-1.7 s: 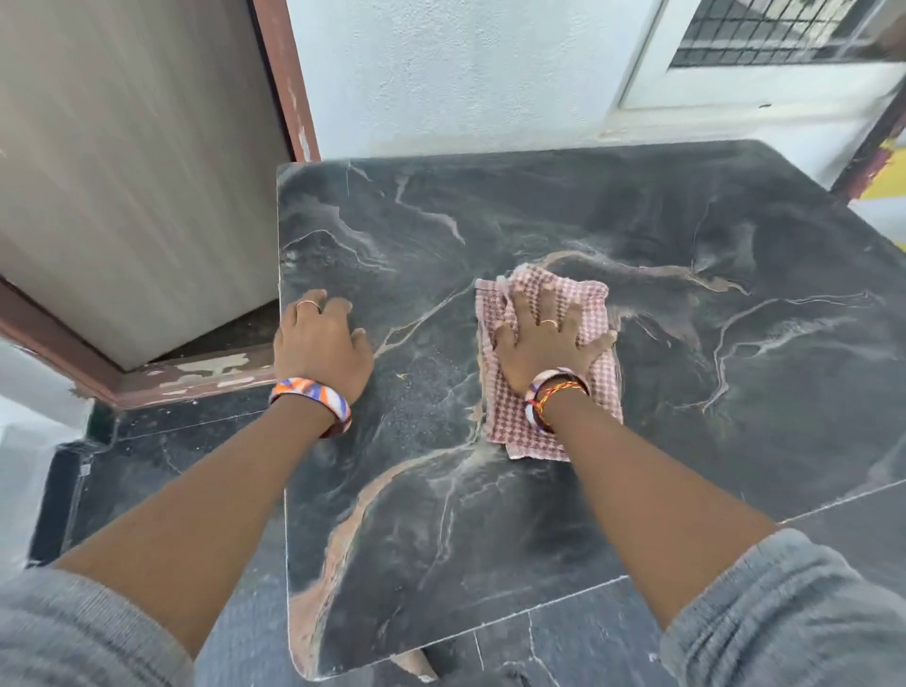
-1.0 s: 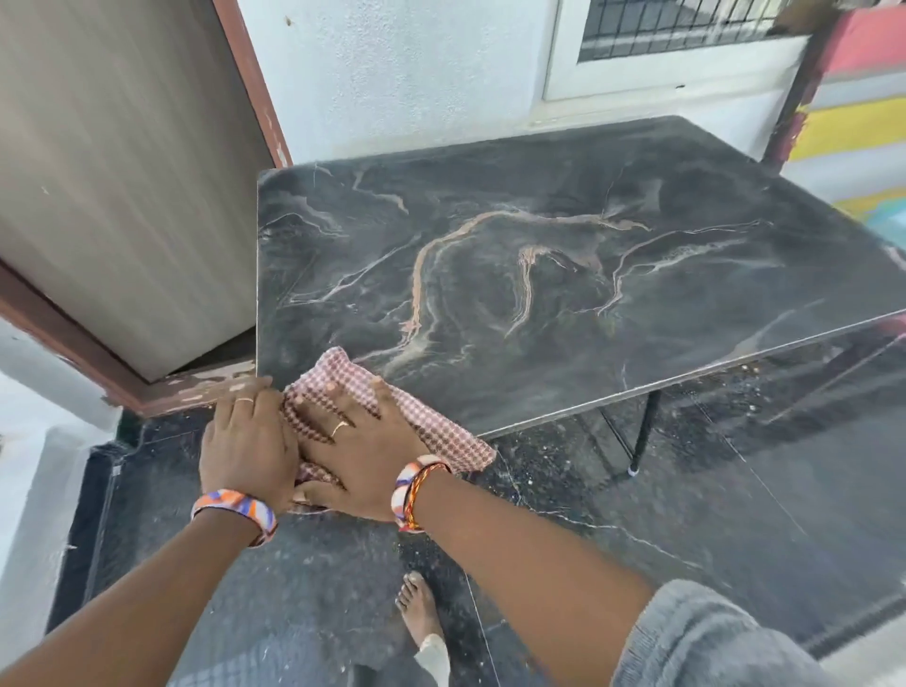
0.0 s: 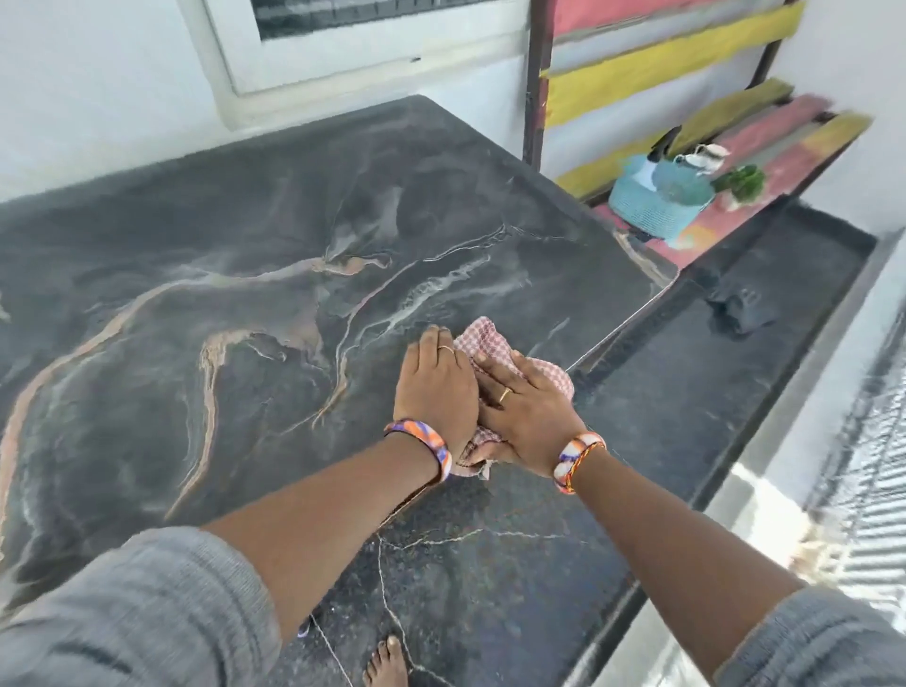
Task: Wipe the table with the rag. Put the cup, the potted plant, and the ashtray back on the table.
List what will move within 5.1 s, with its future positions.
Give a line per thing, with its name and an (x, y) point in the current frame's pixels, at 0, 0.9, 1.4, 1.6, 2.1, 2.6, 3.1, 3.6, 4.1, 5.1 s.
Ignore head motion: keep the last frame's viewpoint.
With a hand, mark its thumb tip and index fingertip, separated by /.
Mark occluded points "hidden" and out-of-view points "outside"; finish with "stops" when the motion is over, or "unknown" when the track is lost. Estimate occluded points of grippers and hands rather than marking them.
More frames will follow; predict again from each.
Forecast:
red and white checkered rag: (498, 385) (651, 277) (733, 252) (714, 197) (652, 163) (722, 144) (800, 191) (776, 163) (718, 172) (665, 205)
left hand: (461, 367)/(451, 340) (633, 255)/(619, 237) (688, 204)/(676, 231) (705, 146)/(672, 178) (688, 109)/(632, 125) (735, 116)/(750, 127) (814, 135)/(763, 98) (753, 162)/(733, 165) (695, 166)/(673, 174) (664, 217)/(658, 225)
right hand: (464, 430)/(470, 407) (639, 308)/(618, 277) (710, 194)/(704, 194) (681, 115)/(701, 151) (663, 97)/(650, 86) (766, 87)/(718, 134) (845, 171)/(842, 154) (808, 145)/(817, 141) (736, 163)/(732, 157) (682, 206)/(674, 214)

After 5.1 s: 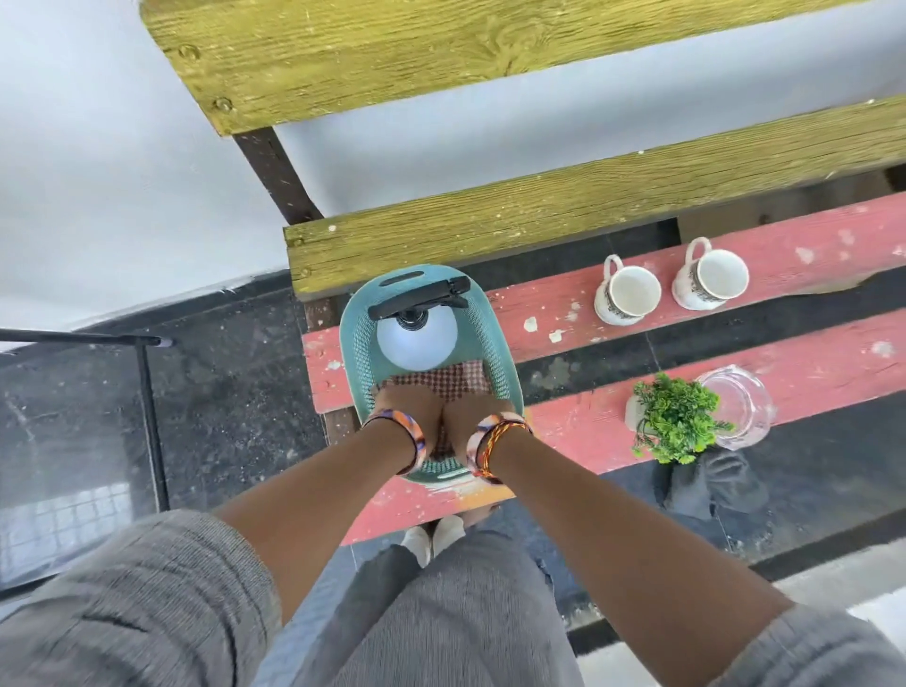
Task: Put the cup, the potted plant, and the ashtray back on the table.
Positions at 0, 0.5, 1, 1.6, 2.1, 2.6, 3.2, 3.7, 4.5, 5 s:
red and white checkered rag: (442, 394) (435, 424) stops
white patterned cup: (627, 295) (627, 295) (633, 295) (633, 240) outside outside outside outside outside outside
white patterned cup: (711, 278) (711, 278) (703, 278) (692, 235) (124, 92) outside outside outside outside outside
left hand: (418, 422)/(422, 419) (469, 379)/(490, 381) (651, 317)/(657, 260) (644, 249)/(652, 197) outside outside outside outside outside outside
right hand: (453, 424)/(453, 419) (501, 379)/(495, 386) (712, 294)/(718, 225) (702, 203)/(709, 196) (32, 4)/(45, 52) outside outside outside outside outside

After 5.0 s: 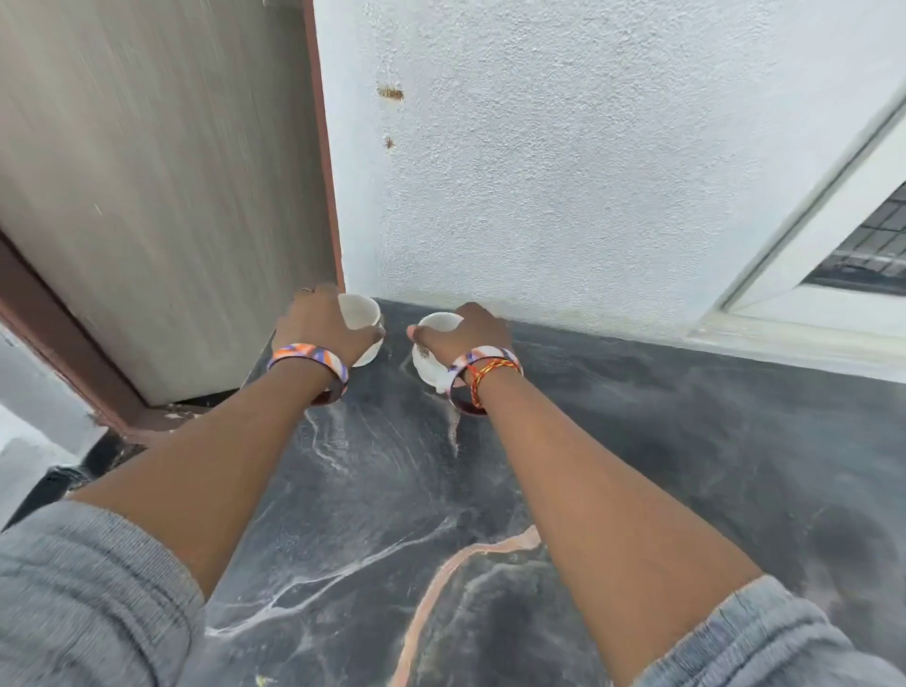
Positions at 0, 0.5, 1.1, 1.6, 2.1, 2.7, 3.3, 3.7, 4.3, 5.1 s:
white patterned cup: (357, 327) (356, 316) (357, 303) (345, 304) stops
white patterned cup: (439, 348) (425, 329) (423, 314) stops
left hand: (384, 324)/(341, 297) (380, 330)/(335, 298) (377, 322)/(334, 292) (366, 325)/(323, 292) (378, 355)/(336, 300) (762, 515)/(756, 510) outside outside outside outside
right hand: (404, 322)/(447, 318) (397, 372)/(459, 302) (399, 355)/(455, 288) (395, 354)/(456, 287) (405, 370)/(475, 303) (775, 577)/(749, 561) outside outside outside outside

